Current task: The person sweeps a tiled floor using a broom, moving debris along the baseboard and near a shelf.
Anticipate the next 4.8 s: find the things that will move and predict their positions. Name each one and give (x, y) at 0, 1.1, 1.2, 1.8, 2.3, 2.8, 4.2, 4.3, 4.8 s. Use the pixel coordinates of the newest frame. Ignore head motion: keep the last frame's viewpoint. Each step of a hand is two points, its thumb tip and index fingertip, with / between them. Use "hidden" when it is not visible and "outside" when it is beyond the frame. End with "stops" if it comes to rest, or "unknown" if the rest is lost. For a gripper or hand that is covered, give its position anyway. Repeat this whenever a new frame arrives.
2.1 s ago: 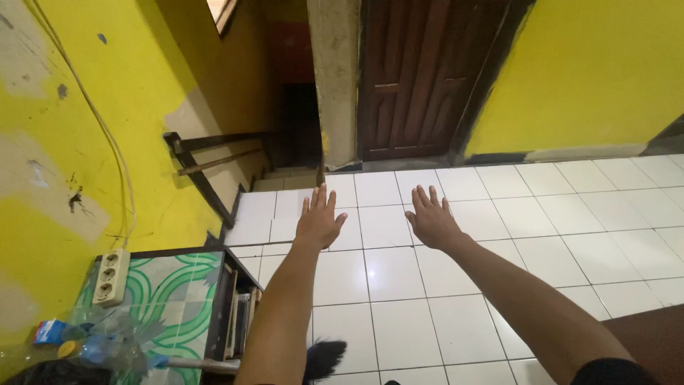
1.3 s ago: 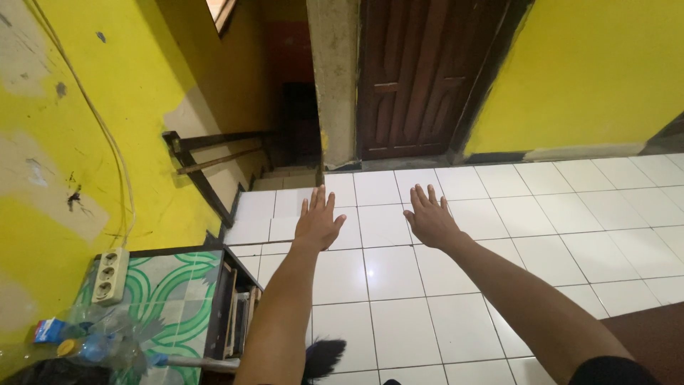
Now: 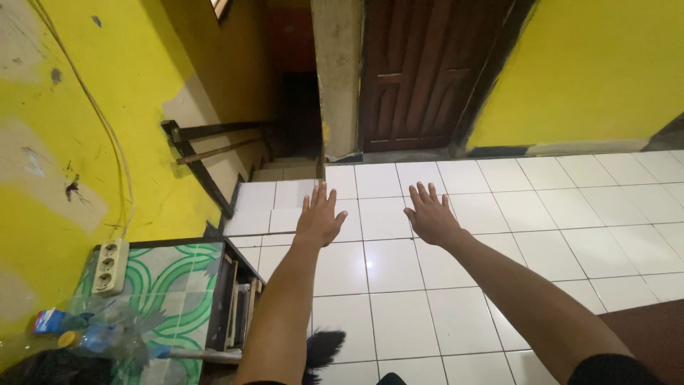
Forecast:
broom with black bristles and blue-tipped handle: (230, 357) (263, 360) (263, 357) (311, 320) (316, 270) (332, 252) (253, 211) (275, 219) (298, 204)
left hand: (344, 211)/(332, 189) (225, 349)/(216, 349) (226, 348)/(220, 350) (320, 270)/(312, 276) (366, 303)/(362, 303) (344, 278)/(335, 277) (275, 231)/(272, 226) stops
right hand: (407, 210)/(414, 188) (287, 295)/(292, 291) (286, 300)/(289, 301) (307, 298)/(300, 288) (333, 290)/(332, 292) (359, 261)/(357, 266) (284, 233)/(287, 233) (304, 236)/(305, 239) (316, 229)/(317, 233)

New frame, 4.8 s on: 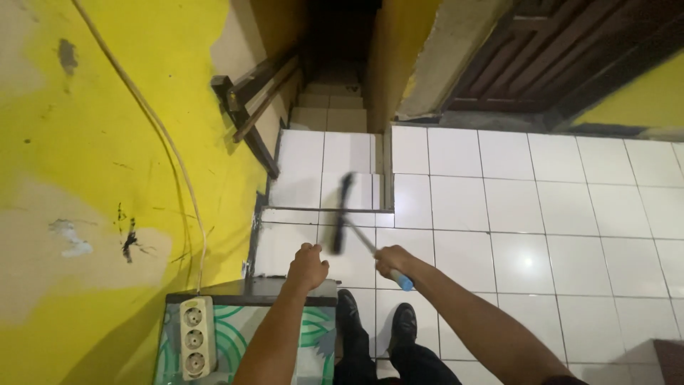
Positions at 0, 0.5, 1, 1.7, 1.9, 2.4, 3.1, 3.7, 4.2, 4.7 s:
broom with black bristles and blue-tipped handle: (363, 238) (422, 259) (364, 246) (408, 250) (354, 249) (462, 256) (327, 260) (419, 259) (452, 275) (377, 270)
left hand: (326, 262)/(319, 249) (332, 261)/(327, 248) (340, 260)/(336, 245) (339, 265)/(335, 251) (338, 266)/(333, 250) (336, 269)/(332, 254) (317, 268)/(312, 252) (348, 274)/(344, 259) (348, 274)/(343, 260) (351, 268)/(349, 252)
right hand: (375, 254)/(377, 261) (449, 286)/(450, 294) (397, 267)/(394, 273) (416, 279)/(413, 273) (383, 268)/(379, 273) (454, 293)/(456, 290) (349, 272)/(347, 278) (433, 297)/(429, 289) (464, 312)/(464, 309) (408, 297)/(406, 305)

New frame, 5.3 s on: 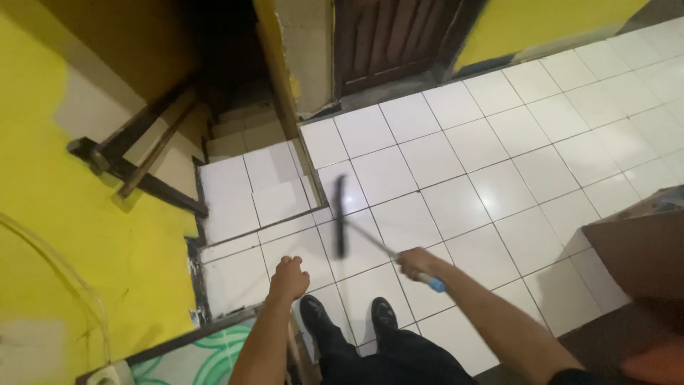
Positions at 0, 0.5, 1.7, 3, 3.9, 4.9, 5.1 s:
broom with black bristles and blue-tipped handle: (372, 238) (431, 230) (351, 289) (433, 264) (420, 274) (392, 292) (349, 352)
left hand: (304, 274)/(298, 262) (324, 283)/(316, 269) (309, 328)/(299, 312) (321, 346)/(311, 330) (323, 349)/(314, 333) (336, 372)/(323, 355) (339, 382)/(325, 366)
right hand: (402, 266)/(398, 267) (453, 259)/(442, 248) (388, 303)/(384, 305) (455, 300)/(442, 286) (446, 311)/(441, 306) (427, 310)/(425, 315) (386, 358)/(387, 362)

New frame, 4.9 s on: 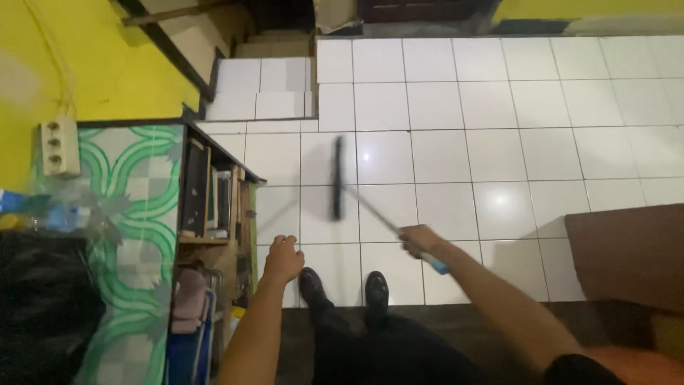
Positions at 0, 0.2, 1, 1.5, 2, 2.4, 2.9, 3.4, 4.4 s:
broom with black bristles and blue-tipped handle: (373, 211) (319, 250) (321, 245) (318, 270) (372, 199) (317, 224) (399, 165) (359, 176) (414, 149)
left hand: (299, 252)/(293, 239) (299, 260)/(292, 246) (285, 273)/(277, 260) (280, 273)/(272, 261) (284, 249)/(278, 237) (283, 223)/(277, 212) (276, 173)/(270, 162) (286, 170)/(278, 160) (298, 174)/(289, 166)
right hand: (400, 234)/(398, 240) (351, 264)/(351, 270) (352, 259)/(350, 261) (343, 271)/(337, 269) (381, 224)/(381, 226) (349, 239)/(346, 240) (415, 194)/(409, 186) (386, 189)/(382, 183) (433, 171)/(429, 166)

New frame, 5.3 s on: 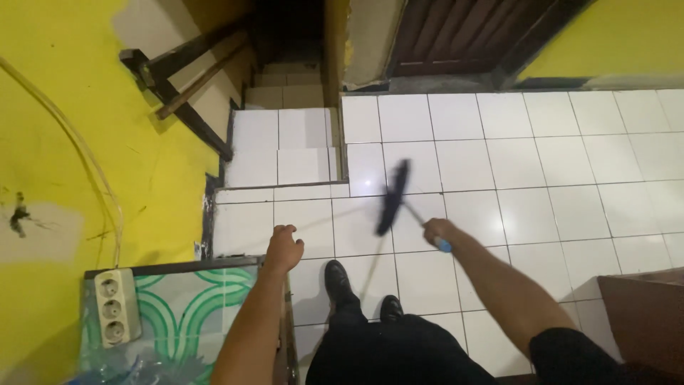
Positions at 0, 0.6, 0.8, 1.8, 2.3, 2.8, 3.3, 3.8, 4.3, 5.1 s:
broom with black bristles and blue-tipped handle: (413, 212) (352, 220) (424, 217) (414, 204) (361, 218) (428, 199) (396, 206) (334, 193) (378, 191) (418, 194)
left hand: (299, 242)/(293, 230) (310, 219)/(306, 206) (301, 224)/(297, 213) (283, 233)/(279, 221) (286, 227)/(283, 215) (287, 223)/(285, 211) (283, 220)/(279, 209) (279, 218)/(276, 206) (258, 218)/(255, 203) (313, 200)/(308, 183)
right hand: (421, 240)/(422, 237) (388, 239)/(386, 240) (435, 247)/(435, 242) (420, 230)/(424, 234) (395, 238)/(392, 239) (427, 216)/(429, 224) (408, 226)/(412, 229) (358, 213)/(356, 218) (401, 211)/(400, 209) (438, 218)/(443, 222)

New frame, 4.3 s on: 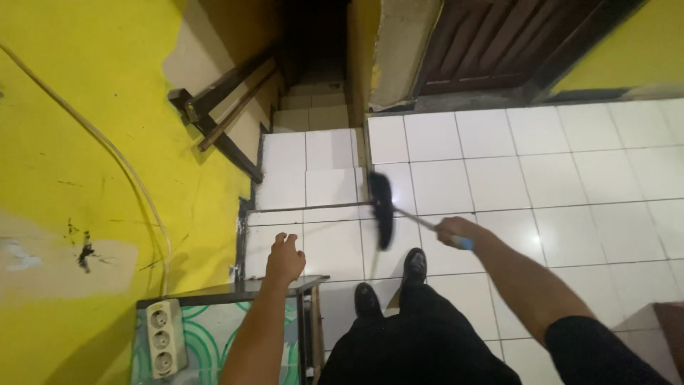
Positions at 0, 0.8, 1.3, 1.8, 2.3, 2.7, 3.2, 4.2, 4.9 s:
broom with black bristles and blue-tipped handle: (414, 218) (455, 220) (435, 203) (513, 198) (439, 207) (515, 186) (425, 182) (429, 151) (421, 144)
left hand: (300, 253)/(295, 238) (353, 233)/(346, 215) (387, 226)/(380, 210) (377, 224)/(367, 210) (411, 203)/(403, 190) (395, 205)/(386, 192) (385, 181)/(378, 169) (371, 168)/(364, 158) (395, 152)/(386, 143)
right hand: (439, 239)/(437, 236) (478, 243)/(482, 247) (470, 228)/(465, 226) (518, 222)/(516, 223) (472, 218)/(472, 224) (518, 197)/(519, 207) (456, 192)/(453, 197) (450, 164)/(451, 170) (452, 147)/(451, 152)

